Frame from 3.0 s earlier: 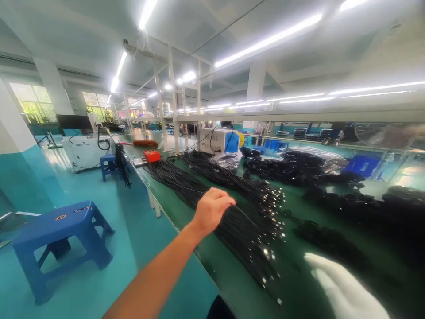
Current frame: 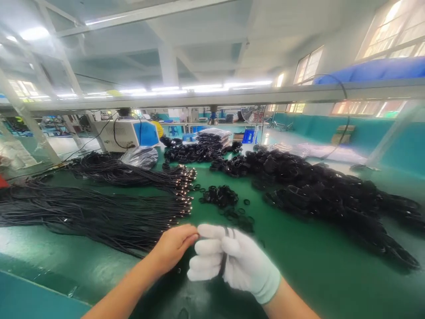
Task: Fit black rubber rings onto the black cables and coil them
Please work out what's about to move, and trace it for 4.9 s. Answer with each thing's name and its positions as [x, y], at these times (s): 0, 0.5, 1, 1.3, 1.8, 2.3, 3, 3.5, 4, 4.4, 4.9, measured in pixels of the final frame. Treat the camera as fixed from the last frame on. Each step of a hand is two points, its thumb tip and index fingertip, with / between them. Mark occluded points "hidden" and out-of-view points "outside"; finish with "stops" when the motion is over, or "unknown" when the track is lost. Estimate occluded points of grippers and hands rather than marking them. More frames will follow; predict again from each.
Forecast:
black cable: [226, 250] [210, 268] [222, 248] [210, 264] [206, 265] [219, 243] [206, 278] [202, 271] [201, 265] [201, 279] [204, 283]
right hand: [229, 244]/[213, 241] [206, 261]/[193, 260] [220, 233]/[209, 227] [201, 255]/[194, 252] [202, 250]/[188, 247] [217, 223]/[210, 215] [199, 268]/[185, 281] [195, 268]/[183, 277] [193, 282]/[182, 304] [190, 308]/outside [190, 310]/outside

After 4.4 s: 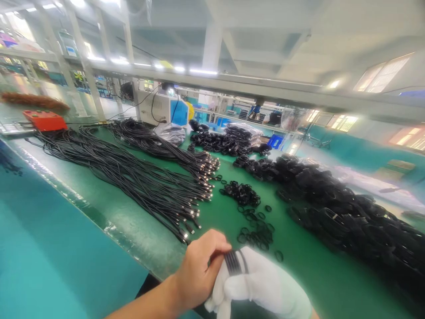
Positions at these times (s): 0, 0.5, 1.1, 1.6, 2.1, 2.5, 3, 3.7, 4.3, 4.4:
black cable: [234, 265] [239, 270] [231, 256] [231, 247] [226, 246] [225, 247] [232, 242] [229, 246] [285, 221] [284, 221]
left hand: [221, 254]/[230, 253] [234, 259]/[248, 259] [224, 242]/[240, 247] [224, 233]/[233, 233] [223, 236]/[223, 233] [219, 236]/[226, 233] [222, 239]/[232, 232] [215, 233]/[227, 233] [234, 221]/[235, 224] [239, 232]/[242, 233]
right hand: [227, 288]/[216, 308] [232, 290]/[218, 318] [230, 270]/[218, 230] [227, 260]/[213, 237] [219, 253]/[209, 246] [213, 259]/[208, 247] [224, 239]/[215, 236] [219, 253]/[212, 246] [282, 210]/[271, 207] [281, 209]/[272, 206]

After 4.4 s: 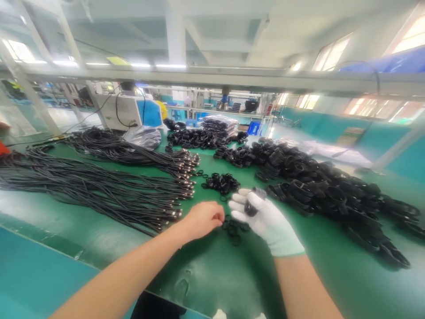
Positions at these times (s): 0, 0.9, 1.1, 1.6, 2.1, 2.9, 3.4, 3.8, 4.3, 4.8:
black cable: [254, 202] [234, 213] [232, 218] [231, 215] [229, 217] [224, 222] [216, 223] [210, 216] [210, 219] [211, 220]
black rubber ring: hidden [215, 213] [209, 234] [205, 226] [214, 237] [214, 219] [213, 223] [207, 217] stops
left hand: [219, 222]/[221, 223] [208, 209]/[206, 217] [205, 231]/[204, 231] [199, 237]/[208, 219] [211, 251]/[218, 220] [212, 214]/[212, 211] [208, 209]/[221, 207] [203, 204]/[210, 202] [204, 205]/[211, 204] [205, 207]/[212, 202]
right hand: [249, 192]/[243, 191] [234, 219]/[221, 212] [230, 236]/[219, 225] [225, 214]/[217, 207] unknown

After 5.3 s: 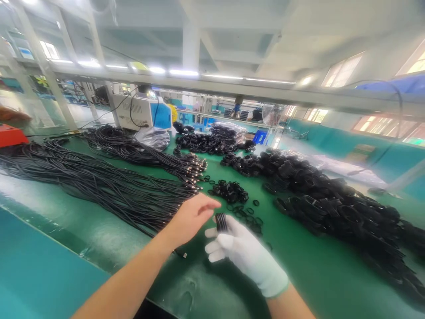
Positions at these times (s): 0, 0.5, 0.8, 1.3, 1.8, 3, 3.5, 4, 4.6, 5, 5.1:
black cable: [222, 225] [219, 233] [233, 225] [313, 189] hidden hidden hidden hidden hidden hidden hidden
black cable: hidden hidden hidden hidden hidden hidden hidden [206, 181] [228, 246] [240, 236] [242, 209]
left hand: [213, 213]/[223, 210] [212, 217]/[221, 214] [209, 203]/[211, 203] [213, 212]/[211, 211] [215, 216]/[215, 217] [144, 187]/[144, 182] [147, 179]/[146, 174] [188, 178]/[198, 174] [228, 235]/[225, 244] [237, 223]/[237, 230] [218, 209]/[219, 215]
right hand: [218, 236]/[213, 219] [222, 232]/[211, 225] [241, 218]/[217, 215] [308, 196]/[316, 181] [356, 180]/[355, 177] unknown

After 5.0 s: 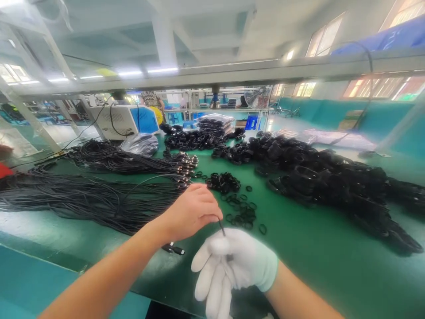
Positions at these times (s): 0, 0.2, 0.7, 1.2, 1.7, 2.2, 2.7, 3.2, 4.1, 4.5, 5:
black cable: [221, 227] [224, 200] [237, 261] [233, 240] [219, 252] [234, 235] [214, 271] [227, 230] [223, 234] [219, 235] [201, 272]
left hand: [219, 215]/[221, 221] [205, 205]/[208, 209] [215, 272]/[216, 272] [213, 210]/[212, 221] [213, 246]/[207, 249] unknown
right hand: [215, 247]/[195, 272] [252, 211]/[234, 222] [247, 194]/[235, 199] [231, 228]/[210, 229] [220, 237]/[202, 237] [235, 215]/[222, 215] [210, 265]/[188, 264] [224, 214]/[211, 205] unknown

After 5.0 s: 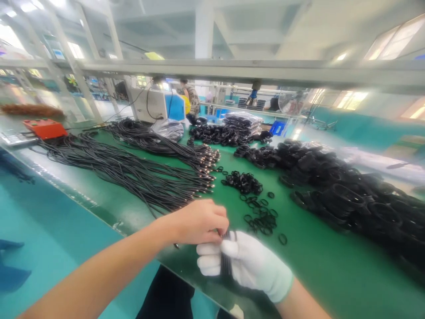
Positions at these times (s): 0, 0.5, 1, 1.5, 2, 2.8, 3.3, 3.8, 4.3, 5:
black cable: [226, 257] [234, 263] [228, 257] [119, 266] [209, 253] [256, 249] [259, 231] [263, 227] [238, 259] [238, 267]
right hand: [223, 245]/[209, 241] [231, 250]/[213, 255] [225, 259]/[208, 267] [273, 310]/[226, 286] outside [263, 223]/[224, 261] [259, 240]/[227, 242] [252, 212]/[233, 210] [241, 248]/[212, 238] [254, 267]/[230, 254]

